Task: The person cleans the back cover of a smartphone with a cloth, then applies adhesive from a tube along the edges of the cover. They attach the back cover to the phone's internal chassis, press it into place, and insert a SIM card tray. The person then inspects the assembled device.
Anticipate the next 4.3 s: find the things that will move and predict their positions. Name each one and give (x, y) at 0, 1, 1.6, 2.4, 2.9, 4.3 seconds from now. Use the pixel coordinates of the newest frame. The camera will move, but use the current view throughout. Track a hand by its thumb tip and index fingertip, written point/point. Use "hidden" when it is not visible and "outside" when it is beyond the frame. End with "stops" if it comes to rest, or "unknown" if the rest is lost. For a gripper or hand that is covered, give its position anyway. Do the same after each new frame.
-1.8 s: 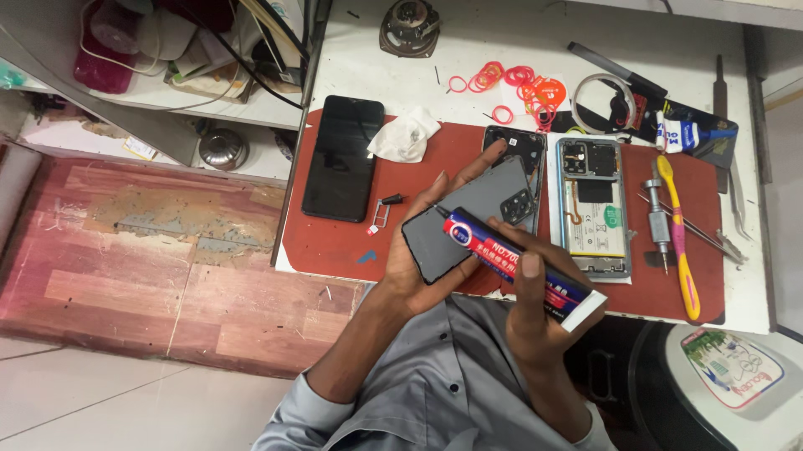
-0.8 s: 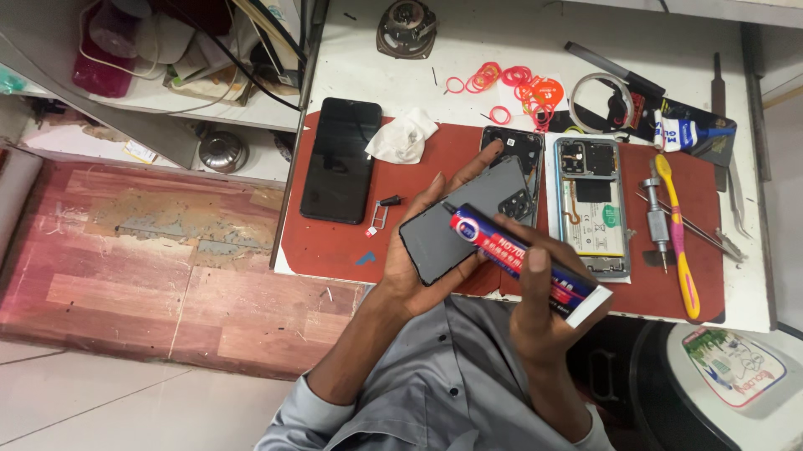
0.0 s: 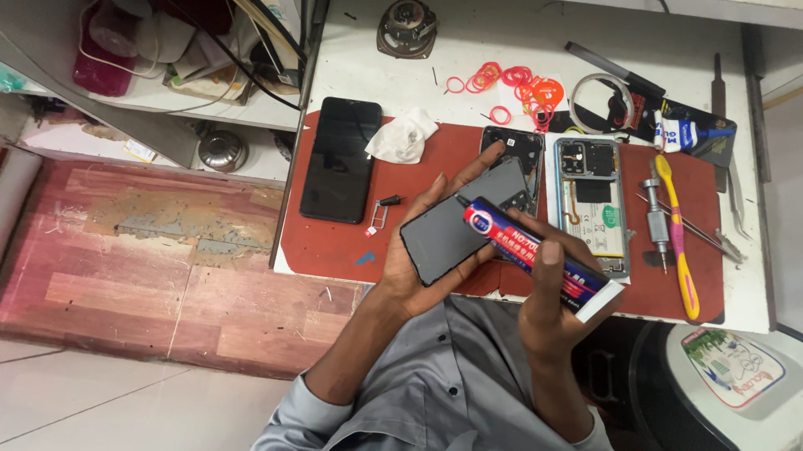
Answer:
red and blue adhesive tube: (538, 257) (545, 251) (542, 254) (552, 247) (559, 240) (568, 237)
right hand: (551, 242)/(531, 226) (559, 235)/(542, 223) (553, 239)/(532, 229) (564, 229)/(551, 216) (573, 222)/(557, 211) (582, 222)/(567, 208)

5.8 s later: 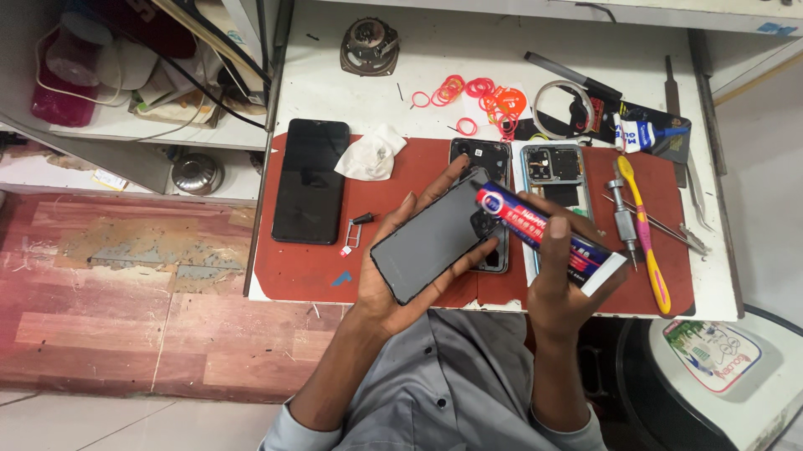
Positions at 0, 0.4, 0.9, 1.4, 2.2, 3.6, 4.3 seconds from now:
phone back cover, blue-pink with grey inside: (434, 236) (434, 237) (436, 238) (437, 239) hidden (448, 250) (96, 254)
red and blue adhesive tube: (547, 234) (542, 237) (556, 233) (551, 236) (565, 234) (625, 223) (231, 313)
right hand: (556, 218)/(545, 213) (552, 221)/(536, 214) (565, 215)/(549, 201) (562, 219)/(551, 212) (577, 215)/(559, 206) (702, 230)/(639, 196) (436, 225)/(441, 197)

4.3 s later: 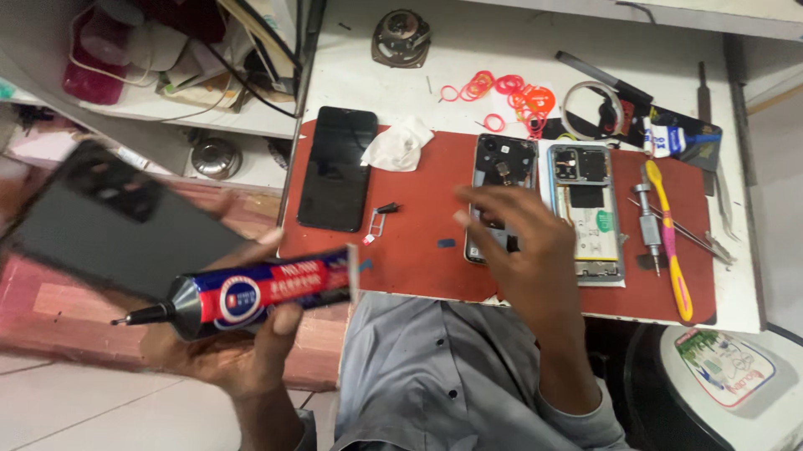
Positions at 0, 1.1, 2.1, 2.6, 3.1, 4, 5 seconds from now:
phone back cover, blue-pink with grey inside: (132, 228) (393, 203) (406, 199) (405, 199) (385, 196) (497, 220) (759, 231)
red and blue adhesive tube: (257, 294) (448, 259) (454, 258) (455, 258) (438, 242) (389, 183) (389, 183)
small black tube cap: (386, 208) (525, 238) (518, 241) (516, 244) (459, 218) (379, 119) (379, 119)
left hand: (297, 300)/(231, 265) (457, 278)/(445, 231) (465, 279)/(453, 234) (466, 280)/(453, 233) (454, 264)/(437, 200) (529, 245)/(460, 160) (597, 194)/(558, 157)
right hand: (460, 219)/(466, 191) (531, 240)/(537, 218) (521, 246)/(527, 216) (511, 253)/(525, 222) (450, 271)/(455, 204) (574, 251)/(510, 224) (760, 288)/(755, 233)

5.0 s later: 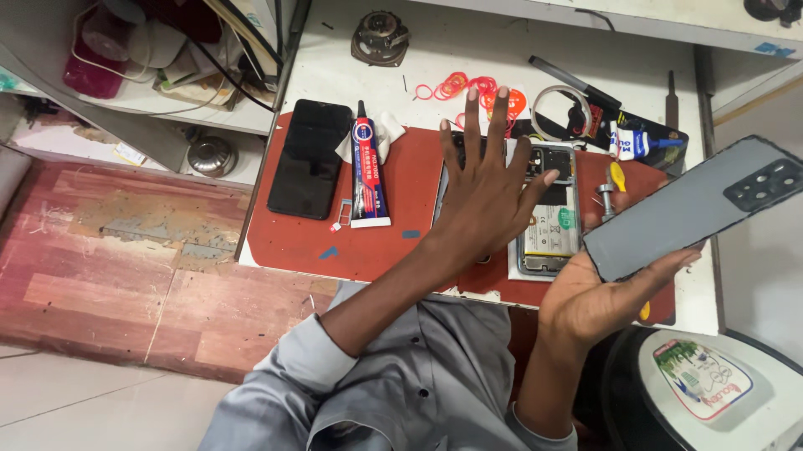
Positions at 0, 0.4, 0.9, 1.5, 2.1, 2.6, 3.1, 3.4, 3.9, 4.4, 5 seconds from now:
phone back cover, blue-pink with grey inside: (696, 209) (715, 243) (690, 203) (491, 203) (484, 202) (475, 202) (469, 205) (465, 208) (470, 215) (469, 224) (467, 251)
light blue phone chassis with battery: (548, 210) (563, 216) (537, 216) (486, 204) (482, 205) (481, 209) (478, 212) (476, 214) (480, 221) (480, 230) (478, 257)
left hand: (551, 173)/(520, 140) (572, 181)/(539, 141) (477, 170)/(517, 130) (421, 175)/(457, 123) (420, 179)/(450, 125) (408, 176)/(441, 128) (403, 176)/(439, 127) (402, 174)/(434, 131) (410, 180)/(457, 143) (419, 190)/(452, 188) (435, 207)/(451, 211)
right hand: (691, 261)/(697, 214) (705, 297)/(700, 227) (662, 277)/(675, 212) (474, 245)/(534, 197) (472, 243)/(520, 194) (471, 246)/(504, 193) (474, 250)/(500, 205) (470, 249)/(496, 203) (473, 248)/(499, 205) (485, 240)/(501, 208) (496, 194)/(487, 180)

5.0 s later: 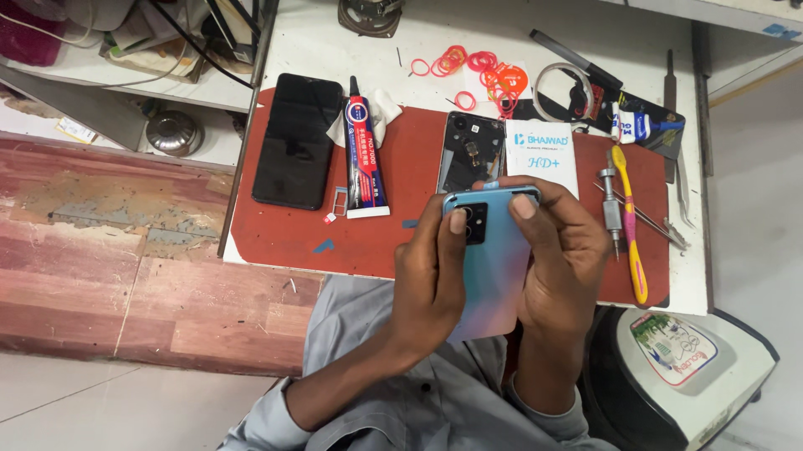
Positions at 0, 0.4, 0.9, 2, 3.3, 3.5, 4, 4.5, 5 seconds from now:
phone back cover, blue-pink with grey inside: (489, 261) (488, 261) (489, 271) (457, 274) (489, 244) (489, 245) (494, 242) (482, 239) (476, 225)
light blue phone chassis with battery: (489, 261) (488, 261) (489, 266) (457, 274) (489, 244) (489, 245) (494, 242) (482, 239) (476, 225)
left hand: (456, 214)/(470, 216) (459, 231)/(468, 218) (465, 266)/(461, 240) (433, 203)/(454, 211) (440, 234)/(440, 172) (462, 252)/(454, 180) (465, 246)/(454, 177) (447, 237)/(444, 171) (455, 253)/(433, 159)
right hand: (523, 200)/(510, 183) (543, 211)/(516, 195) (540, 252)/(508, 236) (503, 216)/(487, 188) (537, 222)/(527, 165) (535, 221)/(524, 166) (538, 224)/(533, 169) (525, 231)/(522, 168) (517, 256)/(501, 203)

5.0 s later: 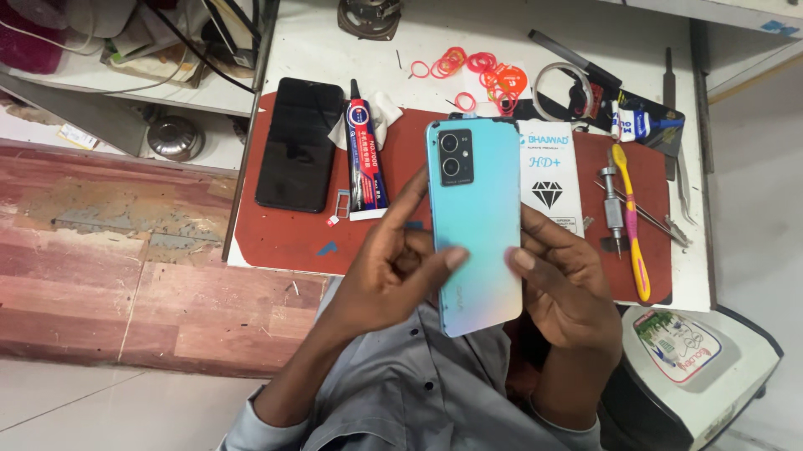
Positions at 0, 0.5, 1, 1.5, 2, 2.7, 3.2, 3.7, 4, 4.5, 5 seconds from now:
phone back cover, blue-pink with grey inside: (477, 225) (463, 203) (415, 170) (428, 169) (428, 181) (462, 229) (463, 244) (463, 256) (468, 256) (469, 261) (465, 262)
light blue phone chassis with battery: (477, 225) (463, 203) (415, 170) (428, 169) (428, 181) (462, 229) (463, 244) (463, 256) (468, 256) (469, 261) (465, 262)
left hand: (457, 253)/(434, 161) (453, 237)/(411, 146) (423, 210)/(350, 145) (431, 216)/(365, 144) (414, 226)/(361, 153) (438, 264)/(411, 179) (427, 232)/(432, 186) (438, 233)/(440, 198) (446, 213)/(446, 204) (428, 177)/(424, 230) (480, 246)/(459, 209)
right hand: (518, 256)/(501, 203) (512, 256)/(501, 210) (459, 268)/(483, 188) (441, 268)/(473, 180) (506, 250)/(490, 208) (512, 225)/(488, 221) (516, 229)/(494, 208) (509, 233)/(495, 214) (512, 236)/(501, 218) (513, 242)/(504, 218) (512, 242)/(499, 232)

